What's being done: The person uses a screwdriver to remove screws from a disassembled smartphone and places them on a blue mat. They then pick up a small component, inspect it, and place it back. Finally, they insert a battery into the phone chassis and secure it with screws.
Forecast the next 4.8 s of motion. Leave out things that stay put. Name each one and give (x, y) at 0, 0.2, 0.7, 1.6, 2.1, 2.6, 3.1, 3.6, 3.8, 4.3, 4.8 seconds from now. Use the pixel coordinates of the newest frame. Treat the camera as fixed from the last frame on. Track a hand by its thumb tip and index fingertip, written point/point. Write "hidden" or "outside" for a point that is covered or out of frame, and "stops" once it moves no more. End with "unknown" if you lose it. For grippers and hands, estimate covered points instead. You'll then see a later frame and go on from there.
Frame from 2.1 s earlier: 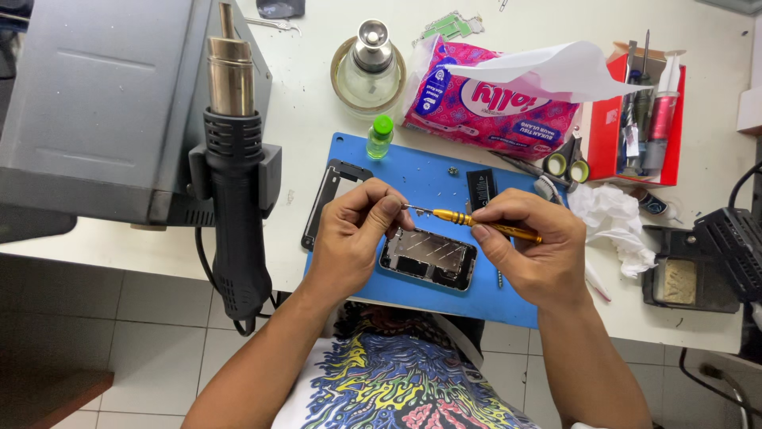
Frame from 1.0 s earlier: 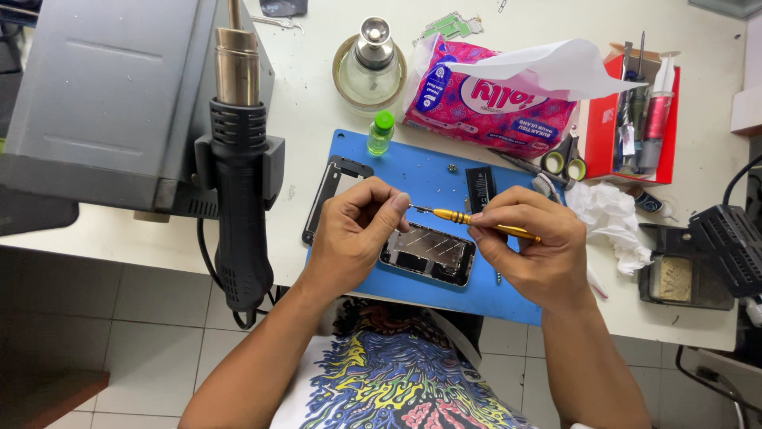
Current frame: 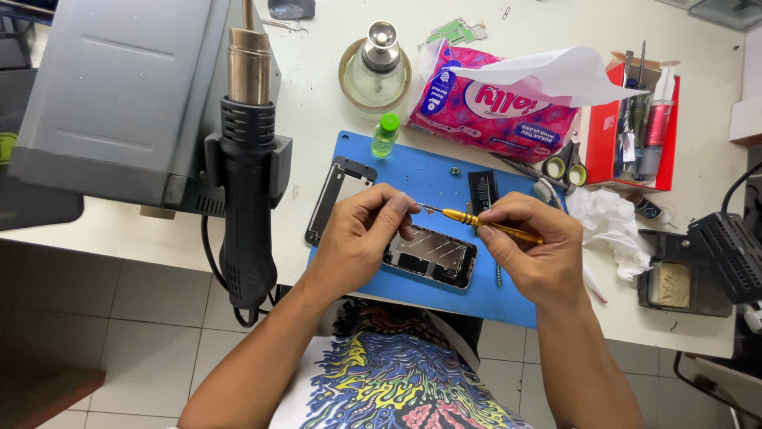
gold precision screwdriver: (480, 222) (480, 222) (479, 223) (484, 229) (470, 250) (449, 265) (441, 265) (433, 272) (410, 270) hidden hidden
left hand: (406, 193)/(418, 217) (411, 192)/(419, 221) (412, 193)/(419, 218) (389, 236)/(387, 227) (395, 247)/(385, 230) (395, 246)/(384, 231) (394, 248)/(383, 232) (396, 247)/(384, 231) stops
right hand: (482, 226)/(485, 221) (479, 228)/(484, 221) (481, 230)/(483, 224) (493, 234)/(495, 229) (475, 250)/(476, 248) (448, 266)/(444, 270) (441, 266)/(436, 270) (430, 271)/(427, 275) (420, 283)/(419, 280) (411, 280)/(428, 288) (420, 271)/(419, 278)

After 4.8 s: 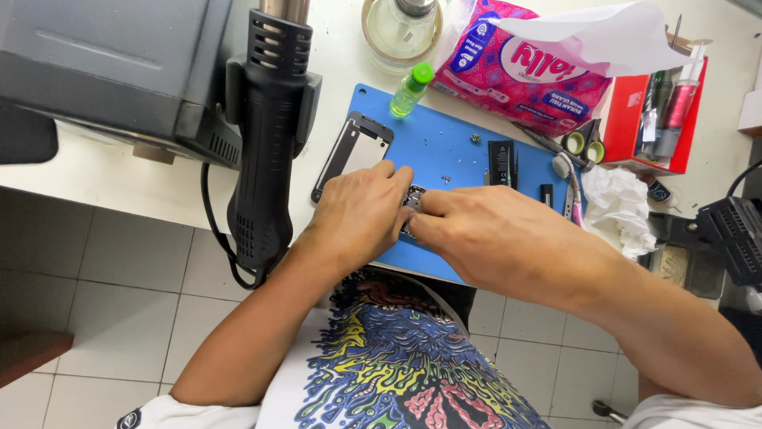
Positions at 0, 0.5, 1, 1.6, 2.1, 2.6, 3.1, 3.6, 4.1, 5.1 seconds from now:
gold precision screwdriver: hidden hidden hidden hidden (426, 228) (512, 210) (498, 220) (455, 238) (443, 239) (418, 241)
right hand: (440, 237)/(439, 244) (436, 237)/(438, 241) (416, 237)/(437, 241) (422, 240)/(431, 247) (432, 242)/(415, 224) (504, 221)/(499, 203) (491, 214)/(486, 211) (457, 240)/(449, 241) (430, 245)/(432, 253) (455, 252)/(414, 244)

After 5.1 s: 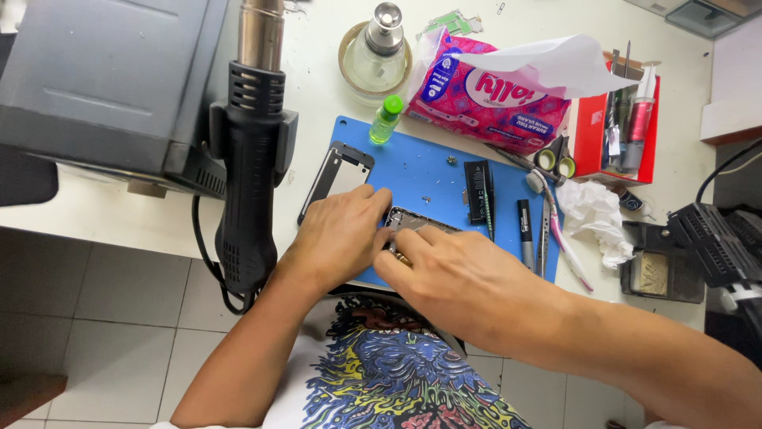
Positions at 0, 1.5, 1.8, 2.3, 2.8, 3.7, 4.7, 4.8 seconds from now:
gold precision screwdriver: (401, 256) (433, 248) (433, 248) (416, 252) (443, 247) (441, 245) stops
right hand: (438, 265)/(398, 259) (432, 257)/(431, 249) (432, 258)/(429, 253) (429, 257)/(432, 259) (446, 251)/(447, 257) (446, 250)/(440, 255) (444, 253)/(438, 256) (442, 254)/(440, 257)

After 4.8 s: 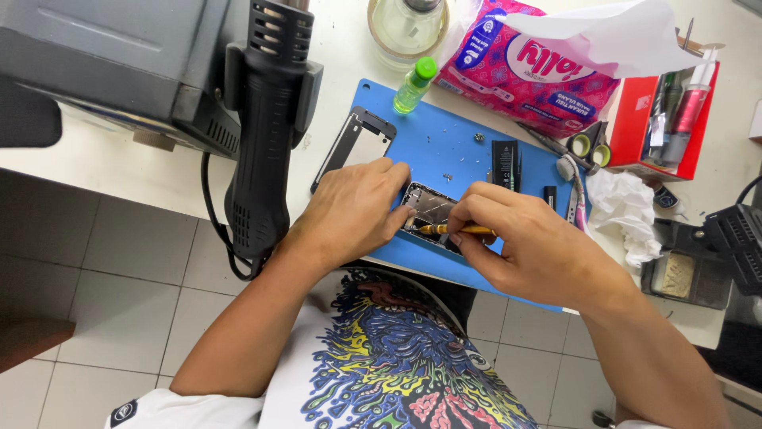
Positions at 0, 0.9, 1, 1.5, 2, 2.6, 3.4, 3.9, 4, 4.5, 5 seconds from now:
gold precision screwdriver: (455, 229) (455, 231) (455, 230) (513, 201) (534, 177) (532, 173) (540, 178) stops
left hand: (413, 211)/(394, 193) (415, 210)/(396, 191) (415, 209)/(398, 190) (415, 175)/(416, 174) (469, 149)/(470, 167) (439, 152)/(437, 151) (489, 143)/(495, 142) (493, 125)/(500, 130) (482, 115)/(492, 123) (482, 134)/(488, 140) (484, 139)/(488, 147)
right hand: (460, 238)/(457, 241) (463, 241)/(458, 242) (463, 240)/(458, 242) (518, 208)/(517, 205) (539, 184)/(541, 180) (538, 181)/(539, 176) (536, 182)/(539, 175) (544, 189)/(548, 182) stops

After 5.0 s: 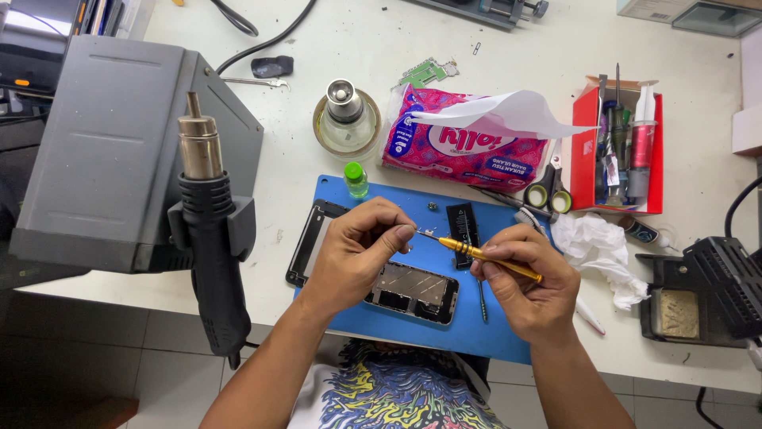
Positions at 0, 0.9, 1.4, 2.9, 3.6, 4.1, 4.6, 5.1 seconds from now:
gold precision screwdriver: (479, 253) (472, 255) (440, 298) hidden hidden hidden hidden hidden
left hand: (411, 226)/(416, 232) (383, 277)/(368, 261) (378, 281)/(368, 263) (388, 280)/(370, 262) (380, 273)/(368, 261) (375, 274)/(369, 261) (373, 275)/(368, 263) (369, 274)/(368, 261)
right hand: (486, 263)/(485, 256) (483, 262)/(482, 255) (445, 297)/(443, 296) (382, 317)/(394, 323) (369, 311)/(389, 318) (367, 310)/(362, 310) stops

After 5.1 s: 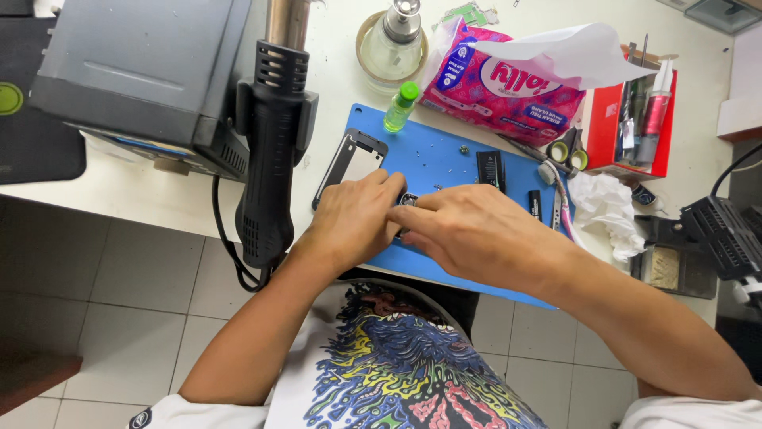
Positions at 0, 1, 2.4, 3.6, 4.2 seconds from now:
left hand: (392, 216)/(392, 202) (405, 215)/(391, 201) stops
right hand: (405, 237)/(407, 234) (416, 243)/(408, 232) (420, 237)/(410, 224) (412, 236)/(425, 232) (428, 235)/(416, 231)

